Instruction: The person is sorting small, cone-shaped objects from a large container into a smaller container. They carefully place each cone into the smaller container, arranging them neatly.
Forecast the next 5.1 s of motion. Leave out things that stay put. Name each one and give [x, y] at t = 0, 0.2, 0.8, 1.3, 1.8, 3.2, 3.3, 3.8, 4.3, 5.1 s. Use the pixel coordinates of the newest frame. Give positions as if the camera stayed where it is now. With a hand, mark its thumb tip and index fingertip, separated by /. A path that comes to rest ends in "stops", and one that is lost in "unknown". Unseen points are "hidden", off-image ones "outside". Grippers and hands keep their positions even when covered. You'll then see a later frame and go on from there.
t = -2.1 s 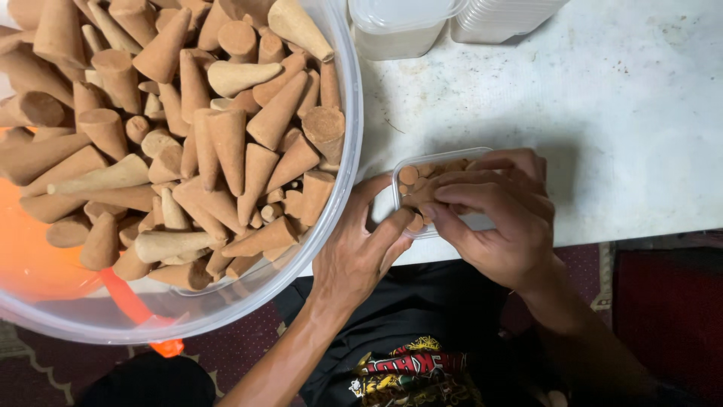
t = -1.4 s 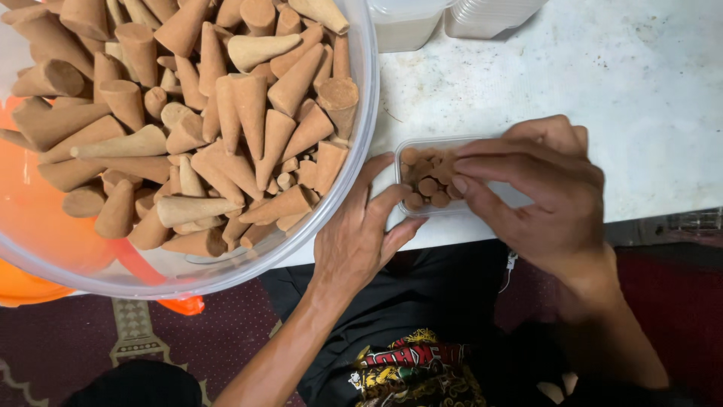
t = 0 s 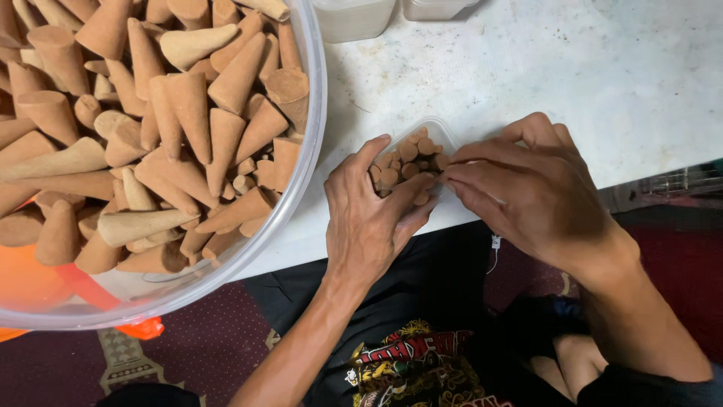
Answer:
left hand: [430, 196]/[427, 179] [429, 200]/[425, 181] [432, 198]/[399, 160] [430, 197]/[384, 158] [413, 209]/[395, 174] [427, 201]/[416, 150] [427, 201]/[417, 153] [423, 203]/[407, 148] [414, 202]/[406, 177] [423, 205]/[393, 156]
right hand: [450, 185]/[445, 170] [453, 188]/[447, 176] [443, 185]/[446, 182] [438, 186]/[441, 166] [404, 193]/[398, 170] [456, 154]/[443, 141] [456, 153]/[445, 142] [428, 190]/[420, 184] [439, 169]/[433, 158] [411, 170]/[404, 152]

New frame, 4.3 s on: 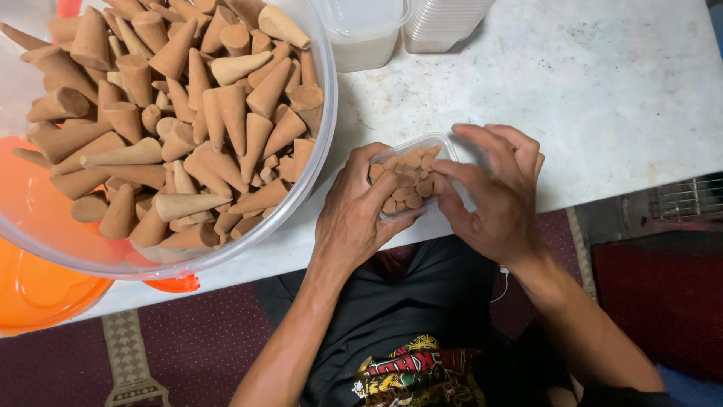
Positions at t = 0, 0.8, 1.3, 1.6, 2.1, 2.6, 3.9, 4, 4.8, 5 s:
left hand: [416, 207]/[408, 182] [424, 209]/[396, 163] [420, 208]/[393, 161] [414, 206]/[395, 159] [413, 202]/[395, 163] [426, 203]/[414, 184] [395, 183]/[375, 123] [401, 189]/[387, 135] [400, 180]/[376, 125] [400, 181]/[378, 124]
right hand: [438, 175]/[432, 165] [412, 175]/[406, 160] [417, 175]/[412, 163] [423, 180]/[419, 166] [408, 197]/[404, 188] [446, 182]/[442, 184] [438, 176]/[445, 125] [438, 181]/[447, 134] [435, 174]/[437, 139] [436, 174]/[437, 141]

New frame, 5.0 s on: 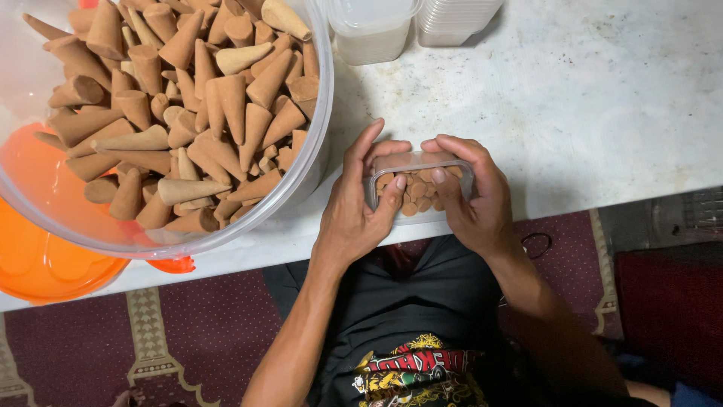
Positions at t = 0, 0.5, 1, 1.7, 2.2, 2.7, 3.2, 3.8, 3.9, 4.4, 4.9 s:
small clear plastic tub of cones: [420, 187] [421, 188] [418, 186] [415, 181] [410, 162] [412, 176] [423, 193] [426, 186] [425, 185] [424, 167] [416, 165]
left hand: [401, 178]/[381, 120] [406, 181]/[407, 138] [407, 178]/[410, 142] [420, 204]/[389, 125] [417, 181]/[376, 119] [411, 183]/[381, 126] [438, 219]/[414, 147] [441, 212]/[417, 141] [442, 216]/[416, 141] [429, 198]/[398, 121] [439, 207]/[413, 164]
right hand: [438, 172]/[441, 138] [445, 171]/[440, 137] [423, 174]/[434, 131] [439, 168]/[440, 125] [506, 151]/[469, 117] [483, 175]/[453, 130] [468, 188]/[435, 163] [469, 183]/[437, 156] [471, 182]/[439, 159] [448, 176]/[452, 176] [440, 156]/[439, 152]

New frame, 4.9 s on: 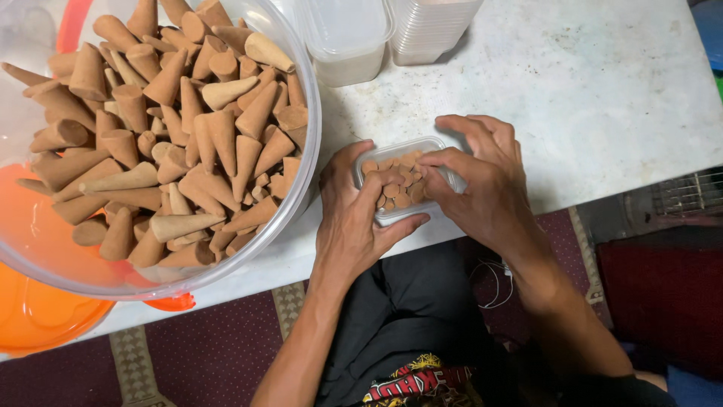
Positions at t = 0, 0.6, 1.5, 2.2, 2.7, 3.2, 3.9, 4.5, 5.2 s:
small clear plastic tub of cones: [403, 179] [406, 182] [404, 178] [411, 180] [410, 181] [454, 168] [489, 178] [495, 172] [473, 180]
left hand: [429, 217]/[400, 178] [422, 215]/[388, 161] [419, 209]/[390, 163] [421, 211]/[387, 158] [419, 213]/[387, 158] [469, 208]/[447, 137] [502, 215]/[486, 155] [500, 193]/[492, 175] [463, 183]/[458, 180]
right hand: [425, 168]/[424, 164] [439, 170]/[408, 159] [454, 177]/[425, 171] [446, 180]/[425, 163] [455, 169]/[434, 158] [492, 156]/[480, 133] [517, 165]/[508, 149] [512, 166]/[499, 164] [503, 175]/[492, 173]

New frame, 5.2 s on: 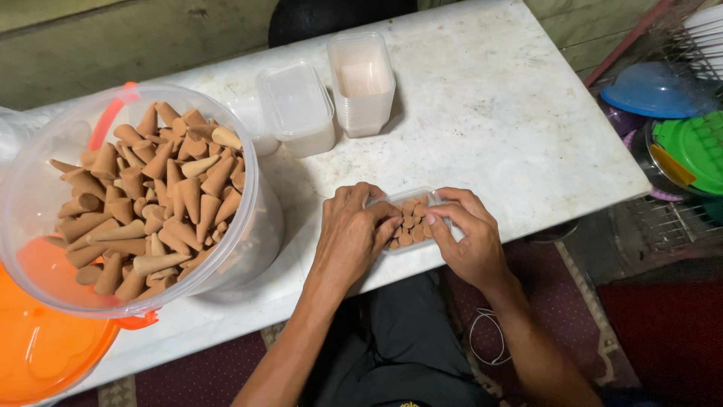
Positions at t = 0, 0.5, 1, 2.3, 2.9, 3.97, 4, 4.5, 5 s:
small clear plastic tub of cones: [408, 220] [399, 222] [393, 231] [381, 237] [373, 236] [373, 227] [372, 226] [380, 225] [371, 224]
left hand: [398, 223]/[396, 222] [393, 247]/[387, 221] [408, 266]/[400, 218] [369, 217]/[365, 193] [344, 226]/[348, 204] [341, 223]/[346, 199] [341, 223]/[347, 199] [353, 229]/[346, 221] [341, 237]/[349, 222]
right hand: [431, 214]/[424, 214] [427, 214]/[419, 213] [425, 222]/[417, 212] [400, 228]/[399, 200] [388, 213]/[384, 194] [384, 232]/[376, 224] [382, 232]/[373, 224] [384, 212]/[371, 215] [392, 227]/[385, 220]

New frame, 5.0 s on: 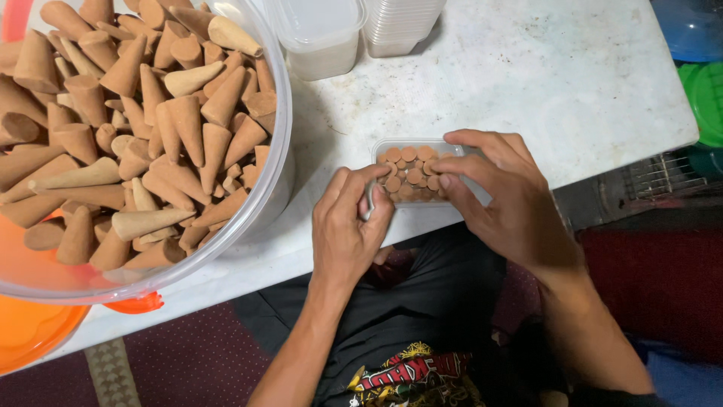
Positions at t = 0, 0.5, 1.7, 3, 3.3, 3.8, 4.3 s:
small clear plastic tub of cones: [418, 173] [417, 171] [424, 181] [410, 201] stops
left hand: [377, 188]/[388, 170] [396, 179]/[389, 184] [405, 173]/[419, 160] [390, 175]/[396, 152] [400, 171]/[402, 160] [382, 199]/[382, 184] [387, 202]/[386, 199]
right hand: [446, 178]/[436, 168] [444, 184]/[439, 174] [447, 171]/[434, 155] [417, 196]/[421, 179] [425, 189]/[413, 177] [437, 200]/[441, 196] [448, 203]/[444, 181]

